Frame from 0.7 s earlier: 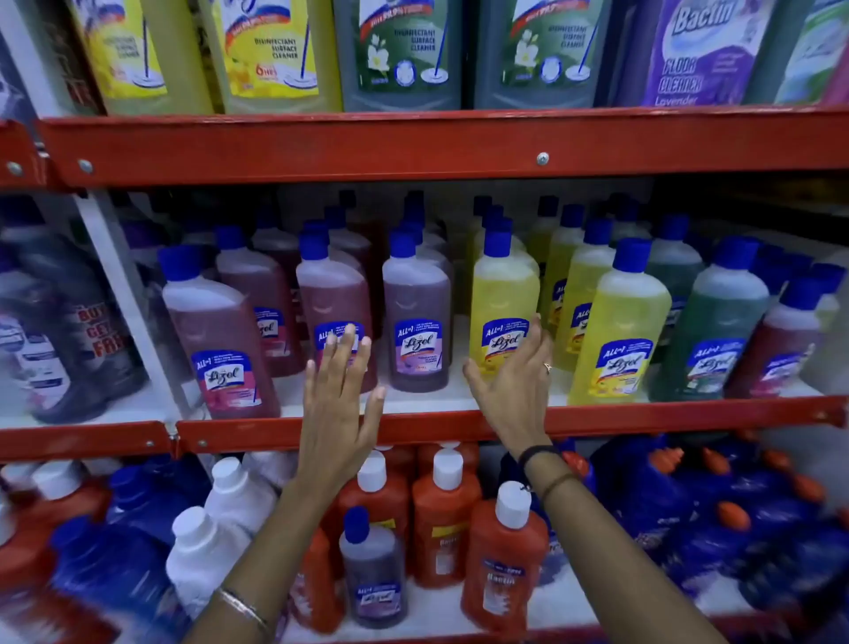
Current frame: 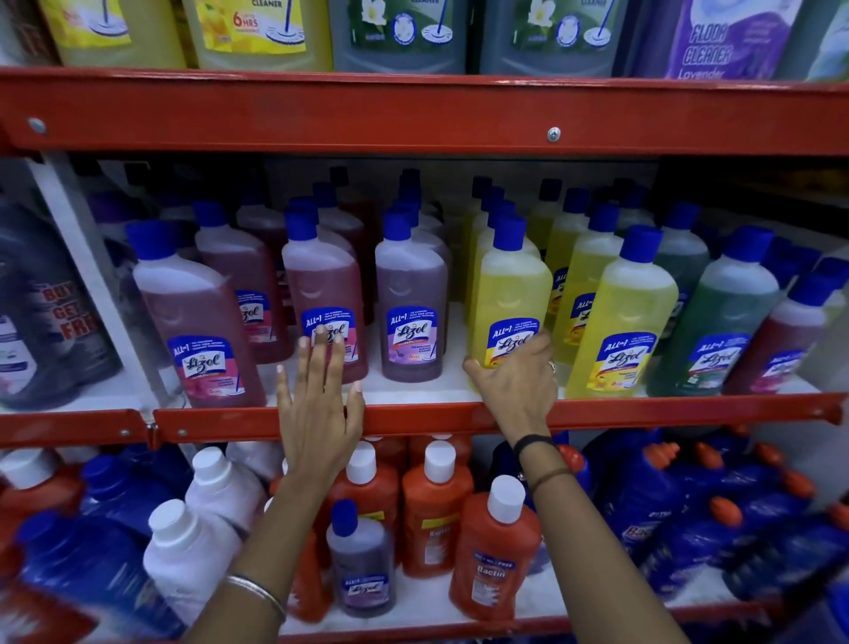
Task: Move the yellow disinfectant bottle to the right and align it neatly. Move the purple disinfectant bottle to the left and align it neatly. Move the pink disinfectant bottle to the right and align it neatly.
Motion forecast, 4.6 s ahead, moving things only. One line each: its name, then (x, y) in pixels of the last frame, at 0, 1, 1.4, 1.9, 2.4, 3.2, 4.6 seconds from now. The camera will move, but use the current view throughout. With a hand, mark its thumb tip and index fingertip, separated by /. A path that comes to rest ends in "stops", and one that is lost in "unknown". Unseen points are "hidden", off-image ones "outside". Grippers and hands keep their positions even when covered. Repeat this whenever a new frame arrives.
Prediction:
yellow Lizol disinfectant bottle: (509, 305) (519, 321) stops
purple Lizol disinfectant bottle: (411, 304) (409, 299) (415, 304) (416, 316) stops
pink Lizol disinfectant bottle: (325, 303) (325, 303) (325, 303) (325, 303) (325, 303) (318, 312) (308, 325)
left hand: (351, 387)/(335, 339) (342, 406)/(332, 362) (344, 407)/(335, 362) (338, 417)/(316, 364) (296, 444)/(278, 394) (286, 458)/(265, 397) (315, 415)/(279, 342)
right hand: (466, 359)/(539, 334) (376, 334)/(454, 303) (375, 342)/(443, 326) (377, 366)/(449, 346) (290, 367)/(339, 327) (279, 365)/(362, 324) (342, 365)/(328, 363)

